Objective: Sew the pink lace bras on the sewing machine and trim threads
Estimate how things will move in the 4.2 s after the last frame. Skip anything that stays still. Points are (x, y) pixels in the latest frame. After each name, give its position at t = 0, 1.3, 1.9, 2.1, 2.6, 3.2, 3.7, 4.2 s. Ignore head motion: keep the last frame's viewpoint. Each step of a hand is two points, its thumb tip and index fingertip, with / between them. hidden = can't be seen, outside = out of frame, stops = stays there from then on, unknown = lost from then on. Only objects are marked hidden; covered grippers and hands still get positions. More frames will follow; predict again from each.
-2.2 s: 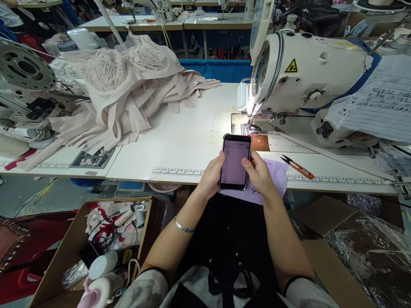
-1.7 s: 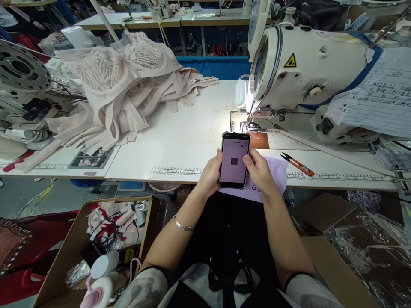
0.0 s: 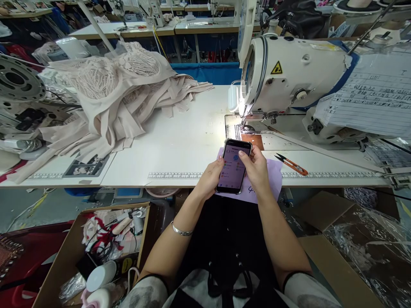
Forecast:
black smartphone: (233, 166) (232, 165) (233, 165) (233, 165) (233, 166) (228, 162) stops
left hand: (227, 152)/(239, 158) (222, 150)/(236, 158) (221, 151)/(236, 158) (221, 151)/(236, 158) (225, 150)/(238, 160) (213, 149)/(231, 153) (207, 149)/(226, 149) (232, 164)/(228, 157)
right hand: (239, 150)/(242, 152) (247, 147)/(243, 156) (247, 147)/(243, 157) (247, 147)/(244, 157) (250, 146)/(247, 158) (241, 155)/(241, 144) (227, 168)/(235, 138) (231, 162)/(234, 140)

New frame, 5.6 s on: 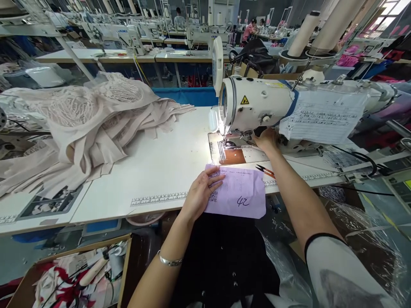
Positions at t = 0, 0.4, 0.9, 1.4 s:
left hand: (209, 170)/(218, 168) (230, 189)/(233, 186) (237, 213)/(238, 192) (234, 213)/(239, 192)
right hand: (249, 134)/(262, 127) (260, 149)/(264, 140) (271, 207)/(271, 206) (260, 199)/(247, 201)

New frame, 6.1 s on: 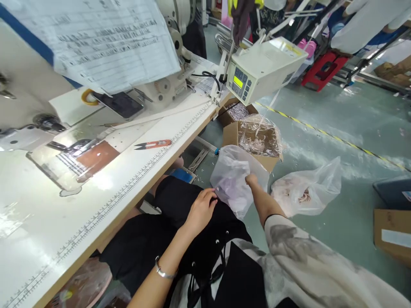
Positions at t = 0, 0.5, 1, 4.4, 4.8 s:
orange thread snips: (155, 145) (155, 145) (156, 146) (162, 126) (162, 126)
pink lace bra: hidden hidden hidden (125, 189) (132, 178)
left hand: (213, 199)/(216, 199) (158, 244)/(159, 232) (190, 240)/(187, 233) outside (108, 194)/(109, 175)

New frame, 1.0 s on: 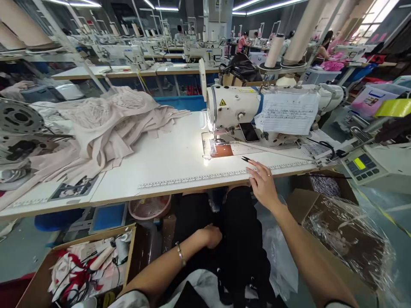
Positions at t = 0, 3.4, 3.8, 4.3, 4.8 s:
orange thread snips: (253, 163) (266, 156) stops
pink lace bra: (106, 110) (215, 173) (230, 170) (229, 168) (231, 173)
left hand: (224, 243)/(224, 237) (170, 136)/(168, 135) (220, 170)/(225, 161) (219, 163)/(223, 157) (218, 157)/(215, 147)
right hand: (251, 176)/(245, 171) (217, 169)/(219, 177) (225, 156)/(230, 160) (221, 143)/(225, 148) (220, 147)/(222, 149)

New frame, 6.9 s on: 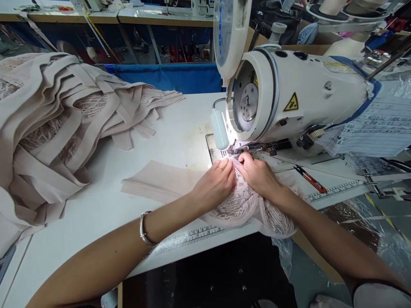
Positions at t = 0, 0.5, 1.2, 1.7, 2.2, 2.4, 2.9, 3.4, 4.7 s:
pink lace bra: (250, 193) (245, 189) (242, 189) (240, 185) (238, 181) (238, 179) (238, 178) (237, 174) (236, 169)
left hand: (235, 180)/(234, 167) (225, 175)/(232, 174) (234, 182)/(231, 181) (238, 183)/(233, 183) (237, 183)/(231, 176) (237, 183)/(231, 173) (240, 184)/(230, 170) (240, 184)/(232, 170) (236, 176)/(228, 165)
right hand: (237, 164)/(237, 163) (237, 163)/(230, 165) (249, 181)/(253, 187) (246, 169)/(234, 160) (244, 166)/(232, 161) (245, 167)/(233, 164) (245, 170)/(247, 166) (253, 168)/(235, 162) unknown

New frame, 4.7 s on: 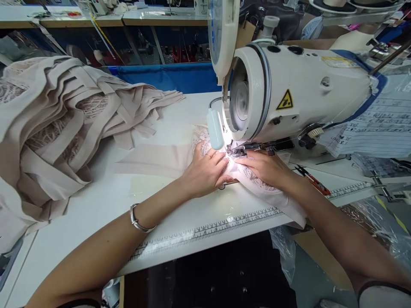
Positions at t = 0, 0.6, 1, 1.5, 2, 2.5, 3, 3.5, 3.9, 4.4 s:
pink lace bra: (234, 169) (231, 167) (231, 166) (231, 166) (228, 163) stops
left hand: (234, 176)/(227, 165) (224, 171)/(228, 166) (224, 171)/(229, 163) (223, 169)/(228, 163) (213, 162)/(226, 161) (212, 158)/(226, 158) (218, 160)/(224, 159) (226, 176)/(231, 167) (222, 174)/(231, 164) (218, 172)/(229, 163)

